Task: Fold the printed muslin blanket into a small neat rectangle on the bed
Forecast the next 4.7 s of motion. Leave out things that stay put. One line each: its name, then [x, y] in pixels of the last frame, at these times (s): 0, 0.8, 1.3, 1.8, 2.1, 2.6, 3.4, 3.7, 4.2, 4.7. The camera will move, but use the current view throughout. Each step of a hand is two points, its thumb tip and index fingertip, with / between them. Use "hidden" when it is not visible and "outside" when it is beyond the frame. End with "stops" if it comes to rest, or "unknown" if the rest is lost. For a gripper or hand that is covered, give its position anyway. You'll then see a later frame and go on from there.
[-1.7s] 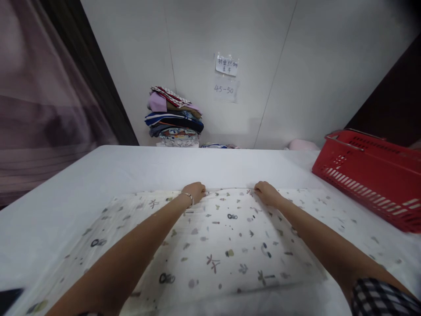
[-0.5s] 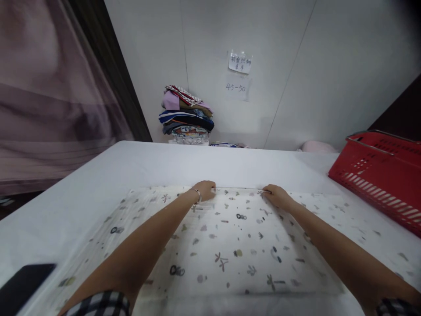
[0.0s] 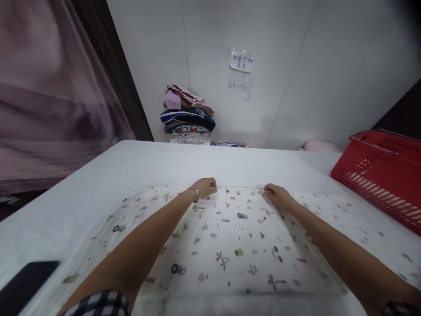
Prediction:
white printed muslin blanket: [232, 241] [232, 241] [232, 242] [232, 241] [232, 241] [232, 239] [231, 238] [230, 235] stops
left hand: [216, 190]/[215, 189] [213, 193]/[214, 194] [215, 191]/[214, 191] [215, 190]/[214, 191] [215, 188]/[215, 187] [216, 187]/[216, 188] [229, 203]/[228, 191] stops
right hand: [266, 193]/[263, 192] [270, 195]/[268, 197] [265, 192]/[262, 193] [266, 193]/[265, 194] [265, 192]/[263, 193] [263, 189]/[263, 191] [247, 204]/[245, 192] [263, 200]/[262, 187] [283, 196]/[284, 187] [304, 194]/[300, 193]

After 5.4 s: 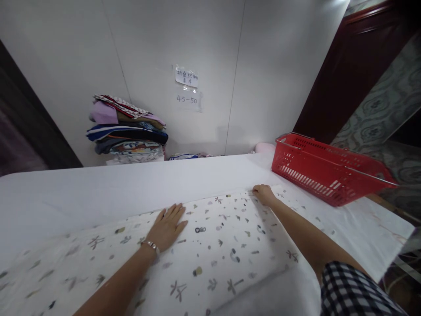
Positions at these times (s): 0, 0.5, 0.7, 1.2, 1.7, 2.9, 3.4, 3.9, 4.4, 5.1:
left hand: [185, 222]/[186, 209] [186, 222]/[186, 208] [186, 222]/[186, 209] [186, 223]/[186, 209] [189, 207]/[189, 203] [194, 204]/[195, 207] [195, 204]/[194, 208] [193, 202]/[193, 204] [201, 200]/[195, 204] [197, 202]/[194, 203]
right hand: [254, 191]/[253, 193] [254, 191]/[253, 192] [255, 192]/[253, 192] [254, 190]/[253, 191] [244, 194]/[240, 193] [232, 195]/[231, 199] [232, 193]/[231, 197] [230, 197]/[228, 194] [231, 196]/[229, 197] [267, 189]/[265, 189]

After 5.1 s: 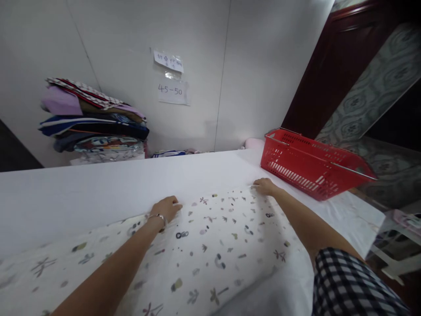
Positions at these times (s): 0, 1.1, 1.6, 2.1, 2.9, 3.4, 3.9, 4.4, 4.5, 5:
white printed muslin blanket: [170, 271] [171, 273] [179, 277] [181, 277] [179, 277] [180, 277] [179, 279] [180, 277] [180, 277] [177, 281]
left hand: [180, 205]/[177, 206] [181, 205]/[178, 205] [169, 207]/[167, 212] [138, 221]/[137, 224] [116, 230]/[114, 236] [112, 229]/[113, 230] [112, 230]/[114, 231] [112, 229]/[113, 230] [112, 229]/[114, 229] [108, 237]/[105, 233]

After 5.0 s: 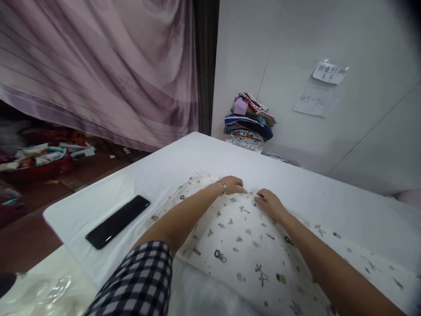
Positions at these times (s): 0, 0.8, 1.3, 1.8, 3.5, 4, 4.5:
left hand: [246, 192]/[241, 188] [219, 182]/[220, 182] [216, 180]/[215, 179] [197, 174]/[197, 172] [196, 171]/[194, 171] unknown
right hand: [257, 197]/[256, 198] [255, 194]/[256, 204] [255, 192]/[258, 204] [257, 195]/[260, 203] [302, 217]/[303, 222] [302, 220]/[302, 220] [305, 218]/[307, 222]

